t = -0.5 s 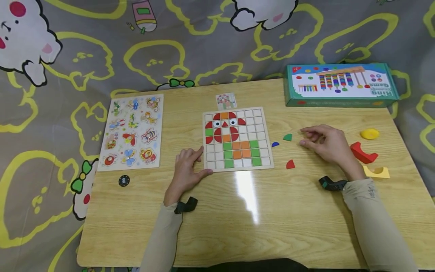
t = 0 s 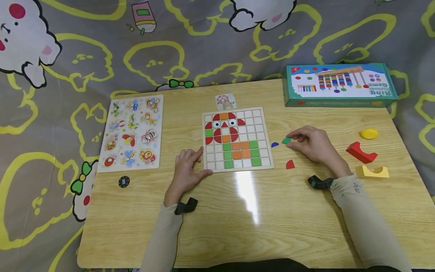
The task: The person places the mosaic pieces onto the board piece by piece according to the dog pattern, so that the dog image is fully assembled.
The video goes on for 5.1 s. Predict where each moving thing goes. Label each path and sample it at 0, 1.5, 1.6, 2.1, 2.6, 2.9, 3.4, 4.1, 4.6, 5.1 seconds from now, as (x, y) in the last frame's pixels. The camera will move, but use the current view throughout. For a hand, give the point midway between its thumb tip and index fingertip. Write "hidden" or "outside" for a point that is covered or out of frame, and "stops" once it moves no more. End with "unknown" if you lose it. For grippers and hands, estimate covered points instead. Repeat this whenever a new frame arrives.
red quarter-circle mosaic piece: (290, 165) (290, 165) (292, 157) (292, 157) (294, 152) (293, 151) (292, 150) (295, 152) (298, 154) (290, 153)
dark green quarter-circle mosaic piece: (287, 141) hidden (288, 147) (288, 146) (287, 148) (286, 147) (284, 150) stops
right hand: (295, 140) (288, 152) (288, 150) (291, 152) (295, 152) (296, 150) (290, 150) (295, 152) (301, 157) (291, 154)

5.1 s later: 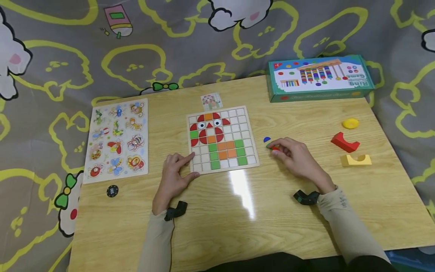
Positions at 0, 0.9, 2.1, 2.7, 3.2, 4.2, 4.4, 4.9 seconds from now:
red quarter-circle mosaic piece: (276, 149) (253, 128) (231, 130) (227, 131) (227, 130) (228, 135) stops
right hand: (277, 150) (257, 129) (237, 130) (233, 132) (233, 131) (234, 133) (234, 133) (245, 124)

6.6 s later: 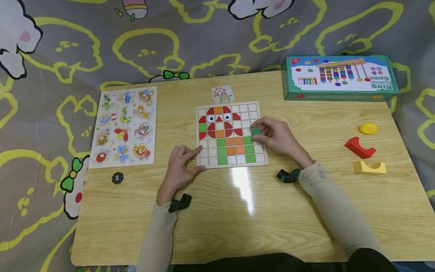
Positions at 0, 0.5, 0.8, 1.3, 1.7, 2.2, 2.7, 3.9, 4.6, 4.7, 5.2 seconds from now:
dark green quarter-circle mosaic piece: (256, 131) (249, 136) (249, 136) (253, 135) (276, 126) stops
light green square mosaic piece: (248, 141) (248, 141) (248, 141) (250, 141) (275, 135) (276, 131) (258, 120) (238, 124) stops
right hand: (259, 132) (252, 138) (252, 139) (256, 136) (278, 126) (282, 123) (264, 119) (245, 123) (246, 123) (246, 123) (277, 120)

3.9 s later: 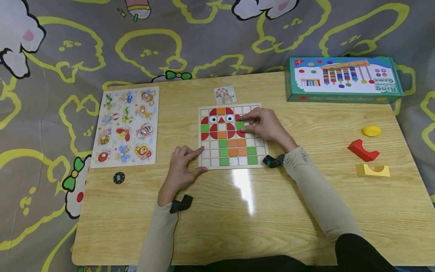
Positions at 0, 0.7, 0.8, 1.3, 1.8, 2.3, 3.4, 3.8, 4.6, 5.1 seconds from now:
dark green quarter-circle mosaic piece: (276, 129) (276, 129) (276, 129) (276, 129) (277, 128) (280, 125) (253, 139) (250, 142) stops
right hand: (247, 125) (248, 125) (248, 124) (279, 122) (285, 128) (287, 126) (262, 140) (259, 142) (282, 131) (287, 141)

